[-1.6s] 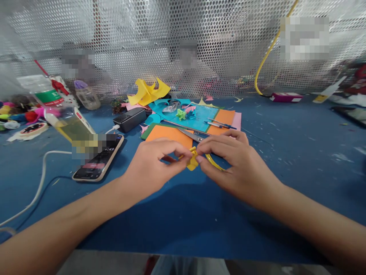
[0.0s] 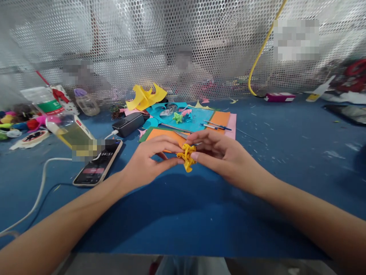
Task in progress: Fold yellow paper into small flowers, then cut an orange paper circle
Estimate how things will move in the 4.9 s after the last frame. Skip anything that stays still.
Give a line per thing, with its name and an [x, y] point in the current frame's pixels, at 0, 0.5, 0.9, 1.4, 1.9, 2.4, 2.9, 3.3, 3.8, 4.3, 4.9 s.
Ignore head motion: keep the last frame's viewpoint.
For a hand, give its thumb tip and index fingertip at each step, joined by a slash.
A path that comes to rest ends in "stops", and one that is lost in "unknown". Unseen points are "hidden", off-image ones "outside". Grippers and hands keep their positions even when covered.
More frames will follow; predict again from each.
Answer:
small yellow paper flower: [186, 157] [188, 157] [185, 156] [186, 164] [187, 170] [187, 170] [186, 168] [186, 172] [184, 165] [185, 164] [182, 167]
left hand: [181, 161]/[185, 154] [180, 159]/[185, 156] [180, 160]/[182, 158] [182, 162]/[186, 145] [183, 165]/[189, 152] [184, 165]/[185, 166] [184, 162]/[187, 170] [186, 167]/[184, 170] [188, 171]/[183, 170] [184, 165]/[183, 171] [180, 153]/[181, 146]
right hand: [192, 154]/[188, 142] [186, 158]/[182, 147] [186, 158]/[186, 144] [188, 163]/[186, 157] [189, 164]/[191, 168] [189, 163]/[191, 169] [189, 163]/[192, 168] [187, 167]/[189, 172] [187, 167]/[188, 172] [188, 165]/[188, 169] [194, 171]/[180, 149]

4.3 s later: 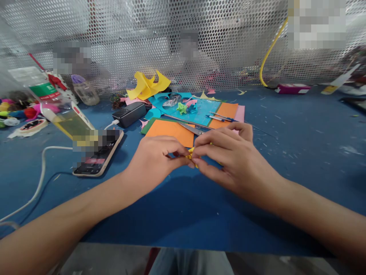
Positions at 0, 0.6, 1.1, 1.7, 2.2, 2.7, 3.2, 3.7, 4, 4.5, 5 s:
small yellow paper flower: [192, 156] [190, 159] [158, 180] [159, 179] [176, 148] [181, 149] [178, 178] [180, 158] [179, 156] [182, 152] [179, 152]
left hand: [190, 157]/[189, 163] [187, 144]/[188, 136] [177, 140]/[172, 147] [167, 179]/[165, 174] [172, 142]/[177, 139] [179, 143]/[181, 141] [183, 166]/[185, 160] [183, 149]/[185, 153] [182, 146]/[185, 148] [181, 145]/[185, 144] [179, 143]/[182, 141]
right hand: [196, 156]/[195, 162] [203, 163]/[189, 138] [193, 162]/[183, 147] [192, 149]/[187, 147] [183, 160]/[180, 141] [186, 158]/[183, 141] [192, 146]/[187, 144] [197, 150]/[187, 141] [192, 160]/[180, 140] [193, 154]/[186, 138] [193, 155]/[186, 139]

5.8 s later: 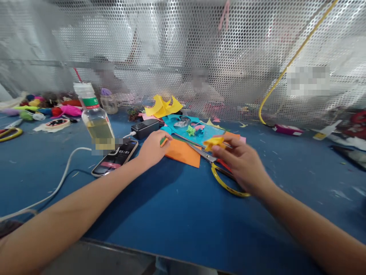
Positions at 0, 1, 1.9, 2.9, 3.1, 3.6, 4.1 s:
small yellow paper flower: [214, 143] [207, 134] [211, 134] stops
orange paper sheet with drawn circle: [182, 152] [172, 148] [167, 88] [180, 117] [198, 128] [192, 205] [200, 207]
scissors with red and yellow handles: [210, 158] [210, 158] [224, 143] [235, 140] [275, 135] [234, 142] [191, 140]
left hand: [172, 142]/[173, 141] [161, 139]/[162, 139] [164, 119]/[163, 110] [161, 117]/[161, 115] [169, 122]/[177, 124] [189, 165]/[186, 158] [204, 197]/[187, 170]
right hand: [213, 146]/[213, 139] [210, 141]/[213, 137] [227, 160]/[227, 156] [253, 162]/[211, 157] [261, 145]/[232, 145] [217, 154]/[230, 154] [190, 151]/[196, 144]

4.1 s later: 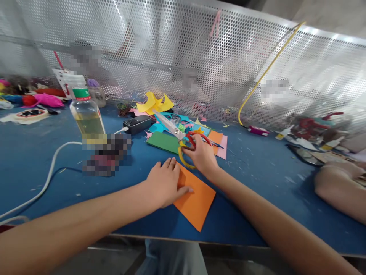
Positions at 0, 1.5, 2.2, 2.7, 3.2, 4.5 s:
orange paper sheet with drawn circle: [192, 195] hidden [181, 184] [175, 188] [171, 196] [174, 195]
scissors with red and yellow handles: [183, 137] [189, 155] [254, 141] [196, 143] [169, 156] [177, 135]
right hand: [182, 148]/[187, 142] [194, 167]/[197, 159] [236, 148]/[245, 152] [198, 158]/[205, 151] [178, 163]/[184, 155] [186, 143]/[189, 136]

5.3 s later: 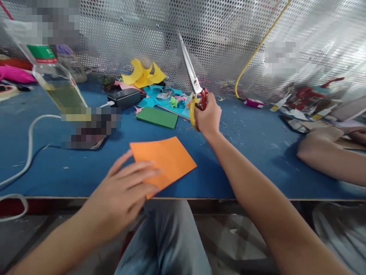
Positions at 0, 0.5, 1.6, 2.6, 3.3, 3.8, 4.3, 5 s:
orange paper sheet with drawn circle: [163, 163] [154, 146] [151, 149] [160, 146] [160, 165] [178, 117] [186, 100] [176, 80]
scissors with red and yellow handles: [197, 87] [162, 116] [159, 125] hidden [215, 97] [231, 87] [230, 91] [231, 87]
left hand: [140, 183]/[156, 190] [184, 176]/[178, 165] [186, 183]/[178, 172] [171, 161]/[165, 138] [173, 148]/[170, 142] [166, 106]/[164, 102] [170, 98]/[170, 99] [161, 83]/[161, 103]
right hand: [195, 101]/[198, 98] [172, 129]/[176, 119] [174, 127]/[173, 121] unknown

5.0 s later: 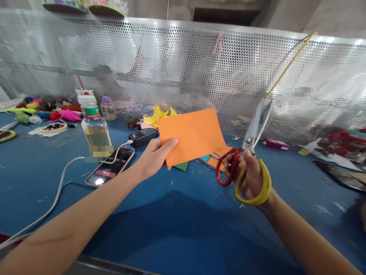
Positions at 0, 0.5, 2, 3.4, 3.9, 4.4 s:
orange paper sheet with drawn circle: [192, 137] [176, 97] [179, 113] [191, 126] [194, 128] [198, 121]
scissors with red and yellow handles: [249, 144] [215, 163] [210, 177] [218, 181] hidden hidden
left hand: [179, 139]/[177, 155] [171, 129]/[173, 135] [185, 141]/[177, 129] [196, 155]/[196, 157] [197, 155]/[198, 167] [189, 147]/[194, 144]
right hand: [243, 149]/[227, 160] [216, 197]/[200, 176] [221, 205]/[204, 195] [221, 213]/[200, 195] unknown

